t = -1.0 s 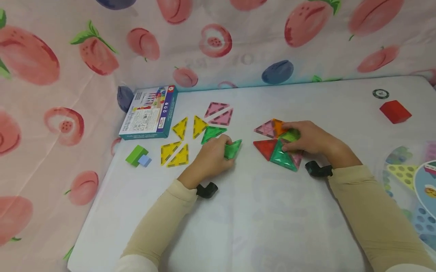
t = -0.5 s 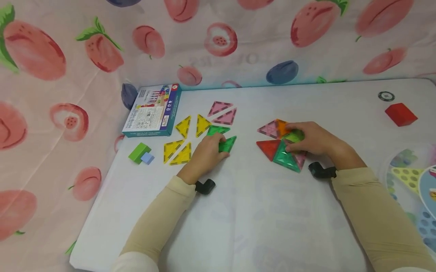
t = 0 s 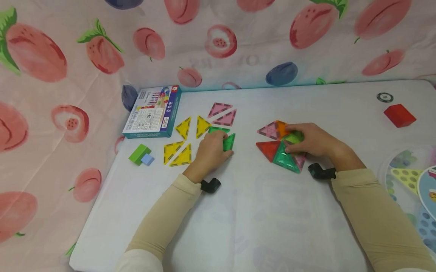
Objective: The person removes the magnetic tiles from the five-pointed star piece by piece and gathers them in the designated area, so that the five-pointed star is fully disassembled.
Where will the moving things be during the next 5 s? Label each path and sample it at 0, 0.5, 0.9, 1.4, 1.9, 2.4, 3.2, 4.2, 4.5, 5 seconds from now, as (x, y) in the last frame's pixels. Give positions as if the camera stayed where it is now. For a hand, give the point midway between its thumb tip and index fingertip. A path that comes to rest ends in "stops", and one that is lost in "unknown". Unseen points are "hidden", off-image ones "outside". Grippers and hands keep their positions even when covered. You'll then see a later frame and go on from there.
teal triangular magnetic tile: (285, 158) (275, 158) (272, 155) (272, 155) (265, 144) (264, 142) (263, 144) (264, 145) (263, 145) (232, 158)
pink triangular magnetic tile: (300, 160) (290, 161) (284, 164) (284, 161) (274, 151) stops
red triangular magnetic tile: (269, 150) (269, 143) (275, 141) (271, 139) (266, 130) stops
pink triangular magnetic tile: (269, 131) (277, 130) (282, 128) (283, 128) (286, 125) stops
orange triangular magnetic tile: (282, 128) (291, 134) (293, 136) (294, 137) (295, 136) (294, 138) stops
lime green triangular magnetic tile: (294, 138) (297, 146) (300, 158) (297, 158) (291, 149) (290, 148) stops
left hand: (232, 146) (266, 159) (276, 156) (276, 159) (268, 147) (263, 143) (262, 146) (265, 148) (268, 146) (236, 154)
right hand: (285, 139) (294, 140) (299, 145) (296, 147) (296, 145) (288, 143) (282, 143) stops

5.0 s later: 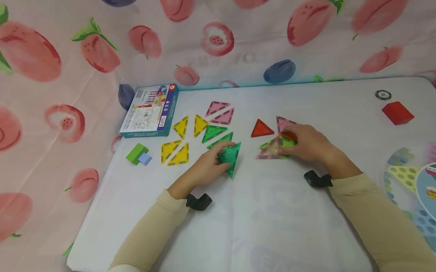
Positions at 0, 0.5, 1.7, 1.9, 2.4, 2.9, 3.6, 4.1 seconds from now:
teal triangular magnetic tile: (230, 157) (203, 178) (201, 166) stops
pink triangular magnetic tile: (271, 150) (271, 150) (271, 150) (271, 150) (272, 150) (274, 147) (273, 145) (267, 133)
left hand: (234, 153) (203, 180) (209, 170) (211, 166) (266, 150) (278, 145) (276, 142) (270, 134)

